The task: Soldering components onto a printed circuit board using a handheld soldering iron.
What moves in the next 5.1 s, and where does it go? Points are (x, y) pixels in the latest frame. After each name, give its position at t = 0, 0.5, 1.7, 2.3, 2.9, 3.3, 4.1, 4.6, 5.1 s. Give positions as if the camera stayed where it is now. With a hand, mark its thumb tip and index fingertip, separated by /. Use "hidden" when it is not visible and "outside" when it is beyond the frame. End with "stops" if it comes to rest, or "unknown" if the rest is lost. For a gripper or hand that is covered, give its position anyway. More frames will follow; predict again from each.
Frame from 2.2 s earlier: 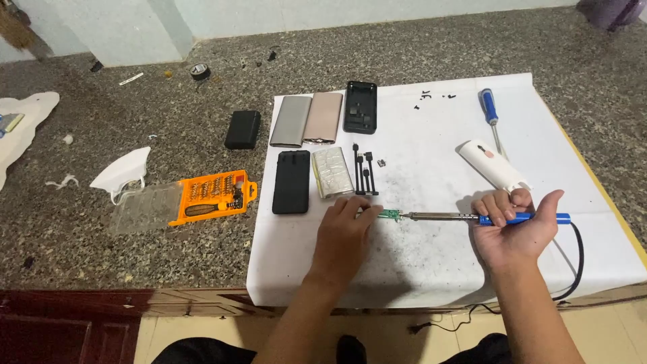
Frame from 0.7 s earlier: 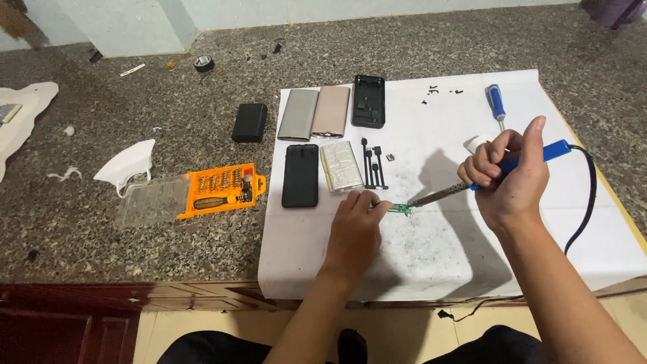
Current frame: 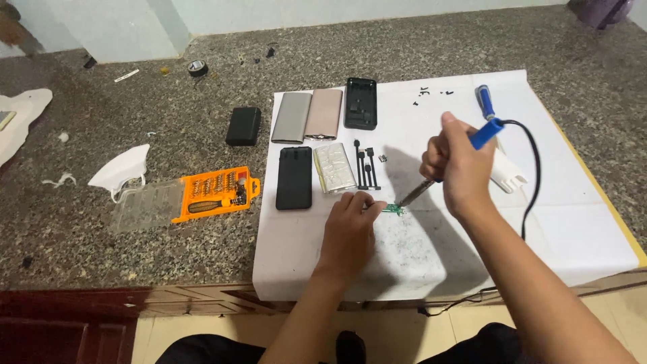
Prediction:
blue-handled soldering iron: (447, 168) (461, 172) (476, 188) (476, 190) (476, 192) (477, 192) (479, 195) stops
right hand: (447, 111)/(453, 152) (463, 122)/(471, 164) (493, 138)/(488, 179) (492, 141)/(488, 180) (493, 142)/(488, 182) (494, 144)/(492, 184) (491, 147)/(501, 190) (492, 149)/(501, 192) (493, 152)/(504, 195)

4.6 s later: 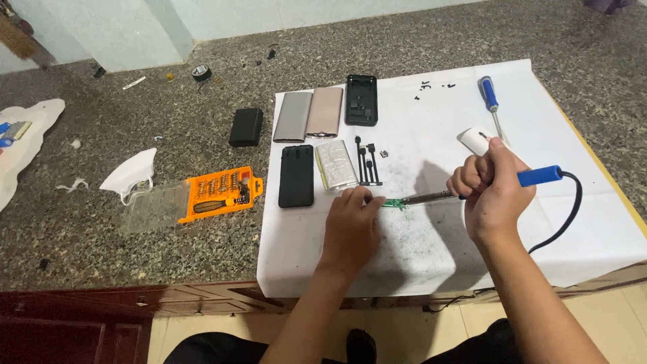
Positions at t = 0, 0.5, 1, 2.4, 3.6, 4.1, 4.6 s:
blue-handled soldering iron: (479, 188) (479, 191) (480, 192) (484, 207) (487, 197) (490, 209) (490, 209)
right hand: (490, 140)/(501, 183) (491, 142)/(504, 185) (493, 146)/(503, 188) (497, 169)/(492, 202) (542, 155)/(520, 184) (558, 177)/(530, 200) (559, 177)/(526, 200)

